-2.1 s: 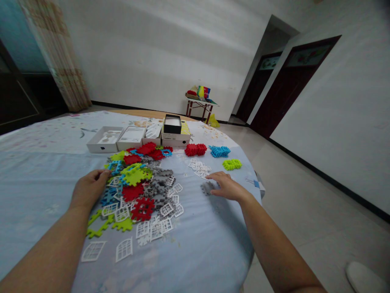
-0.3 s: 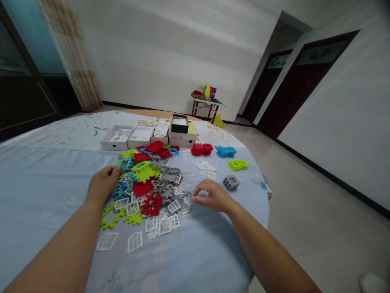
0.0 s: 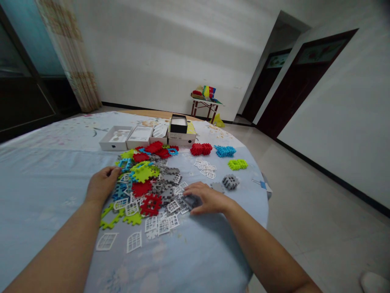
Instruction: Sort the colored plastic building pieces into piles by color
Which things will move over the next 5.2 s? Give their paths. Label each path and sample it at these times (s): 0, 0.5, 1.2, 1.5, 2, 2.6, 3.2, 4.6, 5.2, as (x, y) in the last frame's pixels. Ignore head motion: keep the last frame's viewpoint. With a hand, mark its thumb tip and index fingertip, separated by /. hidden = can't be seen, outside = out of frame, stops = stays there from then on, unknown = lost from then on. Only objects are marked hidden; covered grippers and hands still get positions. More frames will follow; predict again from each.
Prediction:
gray open frame tile: (193, 200) (215, 185) (217, 186) stops
white lattice window piece: (177, 179) (177, 179) (177, 179) (177, 179) (182, 179) (187, 179) (198, 164) hidden hidden
white lattice window piece: hidden hidden hidden hidden hidden hidden hidden (186, 195) (200, 162)
left hand: (120, 170)/(120, 172) (121, 170)/(120, 172) (118, 163)/(117, 163) (143, 165)/(142, 164) (187, 188)/(184, 184) (189, 183)/(186, 180) (199, 168)/(195, 167) (190, 199)/(189, 200) (203, 161)/(200, 164)
right hand: (192, 216)/(183, 197) (212, 195)/(208, 180) (191, 195)/(187, 185) (190, 188)/(188, 185) (197, 197)/(194, 195) stops

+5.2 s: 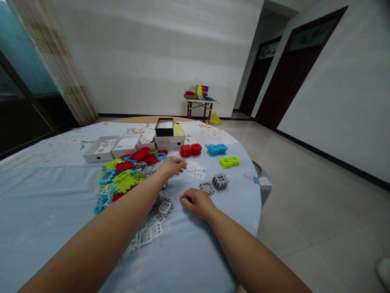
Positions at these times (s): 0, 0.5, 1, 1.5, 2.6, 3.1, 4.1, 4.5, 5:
white lattice window piece: (186, 165) (183, 173) (183, 173) (183, 173) (183, 173) hidden hidden hidden hidden
white lattice window piece: (165, 207) (165, 207) (168, 206) (168, 202) (167, 202) (181, 171) (184, 175) hidden hidden
left hand: (187, 164)/(186, 167) (170, 185)/(169, 184) (168, 215)/(171, 206) (168, 214)/(171, 209) (165, 206)/(164, 209) (181, 169)/(179, 175) (157, 233)/(160, 222) (154, 238)/(160, 218) (159, 222)/(161, 208)

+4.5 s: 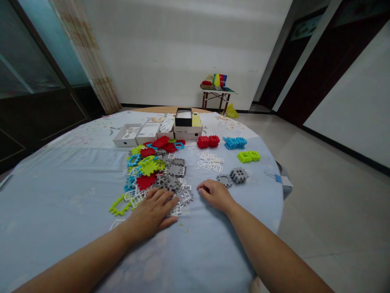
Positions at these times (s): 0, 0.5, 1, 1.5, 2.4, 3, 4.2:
left hand: (175, 218)/(180, 202) (179, 205)/(180, 193) (174, 203)/(179, 195) (176, 203)/(177, 198) (193, 165)/(192, 161) (183, 174)/(183, 171) (191, 156)/(189, 160)

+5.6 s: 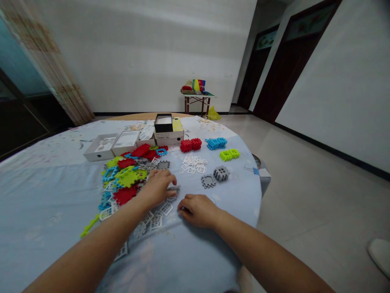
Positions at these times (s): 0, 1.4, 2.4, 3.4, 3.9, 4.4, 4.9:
gray window grid tile: (172, 190) (209, 179) stops
red window grid tile: (138, 210) (138, 210) (138, 210) (138, 210) (138, 210) (140, 207) (149, 193)
left hand: (175, 192)/(175, 185) (173, 169)/(169, 167) (143, 178)/(144, 177) (137, 177)/(139, 177) (143, 209)/(136, 203) (145, 214)/(142, 197) (151, 202)/(153, 178)
right hand: (182, 212)/(179, 210) (181, 209)/(179, 208) (214, 182)/(204, 173) (194, 192)/(187, 180) (181, 203)/(175, 198) stops

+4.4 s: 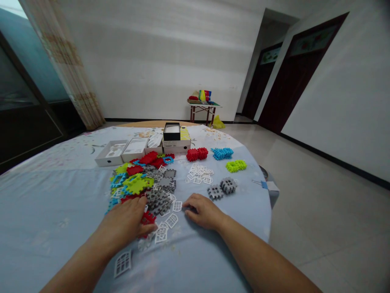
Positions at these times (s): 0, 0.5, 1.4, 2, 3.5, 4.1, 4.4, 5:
red window grid tile: (147, 216) (157, 202) (193, 152) (193, 152) hidden hidden hidden hidden
lime green open frame tile: (138, 183) (138, 183) (138, 183) (138, 183) (146, 183) (208, 159) (228, 158) (232, 166)
left hand: (152, 225)/(149, 206) (158, 212)/(161, 187) (193, 153)/(191, 145) (151, 166)/(150, 166) (149, 183)/(145, 177) (213, 164)/(208, 157) (230, 162)/(226, 153) (209, 149)/(204, 147)
right hand: (188, 214)/(182, 209) (188, 212)/(182, 208) (187, 209)/(181, 206) (188, 208)/(184, 208) stops

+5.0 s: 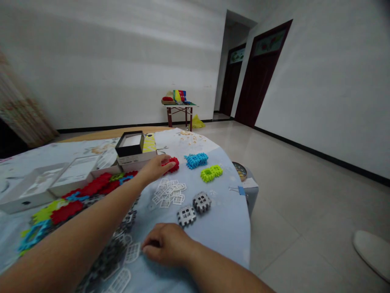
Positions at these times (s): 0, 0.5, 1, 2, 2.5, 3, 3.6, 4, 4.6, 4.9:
white lattice window piece: hidden hidden hidden hidden hidden (64, 251) (129, 197) hidden hidden hidden
left hand: (176, 163)/(172, 160) (36, 223)/(40, 221) (1, 251)/(18, 244) (2, 252)/(22, 244) (9, 246)/(26, 240) (72, 250)/(75, 247) (133, 196)/(135, 196) (128, 203)/(132, 196) outside/(118, 292) outside
right hand: (147, 251)/(141, 250) (148, 252)/(143, 255) outside outside (76, 240)/(78, 232) (130, 256)/(126, 257) (141, 247)/(135, 248) (142, 245)/(135, 247) (143, 245)/(137, 248) (140, 251)/(134, 250)

